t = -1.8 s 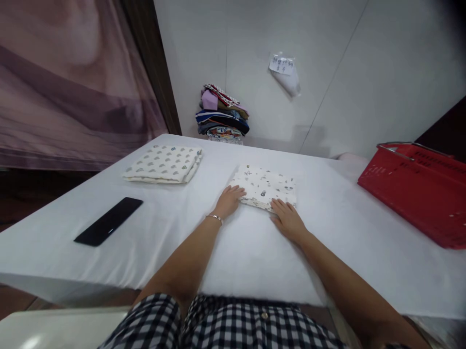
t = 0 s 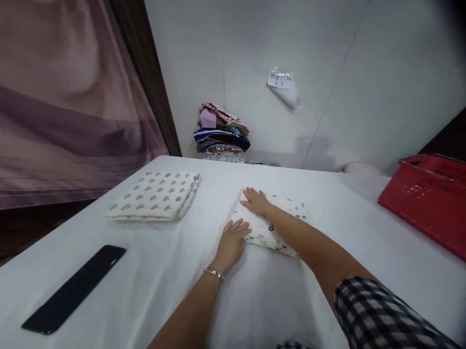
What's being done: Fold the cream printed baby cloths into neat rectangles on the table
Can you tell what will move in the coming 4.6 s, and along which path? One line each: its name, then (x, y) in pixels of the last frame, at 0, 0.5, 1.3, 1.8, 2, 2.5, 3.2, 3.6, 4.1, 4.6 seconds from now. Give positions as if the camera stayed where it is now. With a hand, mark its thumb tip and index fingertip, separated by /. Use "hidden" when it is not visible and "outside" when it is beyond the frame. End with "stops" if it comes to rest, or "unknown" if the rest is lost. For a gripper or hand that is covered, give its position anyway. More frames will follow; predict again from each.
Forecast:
cream cloth with small scattered prints: (271, 223) (271, 223) (271, 223) (271, 223) (271, 223) (270, 224) (287, 238) (307, 260) stops
left hand: (238, 240)/(253, 231) (239, 239)/(253, 230) (240, 238)/(253, 230) (240, 241)/(255, 232) (241, 242)/(255, 232) (241, 241)/(255, 232) (238, 237)/(247, 221) (273, 253)/(263, 246) (277, 244)/(270, 246) (279, 240)/(274, 242)
right hand: (242, 201)/(244, 191) (272, 202)/(274, 193) (285, 210)/(290, 201) (234, 204)/(241, 193) (234, 204)/(241, 194) (251, 196)/(255, 187) (301, 221)/(307, 225) (327, 243)/(328, 254) (322, 238)/(319, 245) (321, 239)/(318, 243)

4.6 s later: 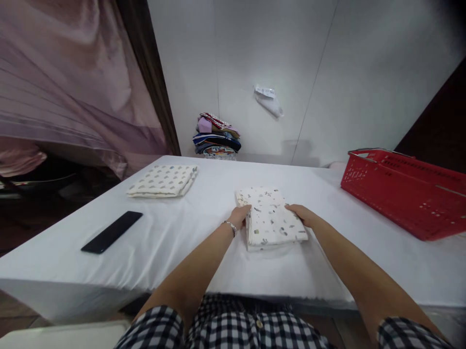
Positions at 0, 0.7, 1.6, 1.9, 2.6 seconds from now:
left hand: (252, 207)/(250, 210) (251, 209)/(248, 210) (263, 199)/(256, 194) (269, 195)/(266, 193) (273, 202)/(268, 192)

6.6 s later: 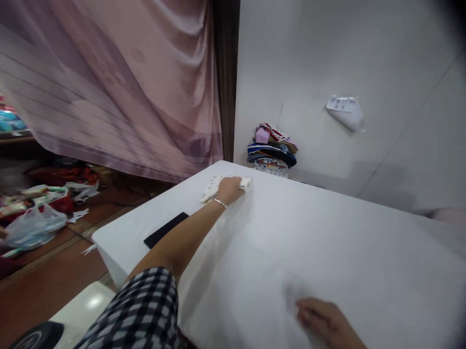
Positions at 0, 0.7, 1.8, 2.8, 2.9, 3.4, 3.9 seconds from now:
cream cloth with grey mushroom print: (222, 189) (284, 257) (281, 240) (321, 277) (321, 277) (311, 263) (312, 268)
left hand: (242, 191)/(241, 186) (297, 307)/(302, 301) unknown
right hand: (304, 313)/(298, 316) (326, 279)/(329, 260) (307, 295)/(300, 283) outside outside (352, 275)/(342, 261) (394, 253)/(391, 250)

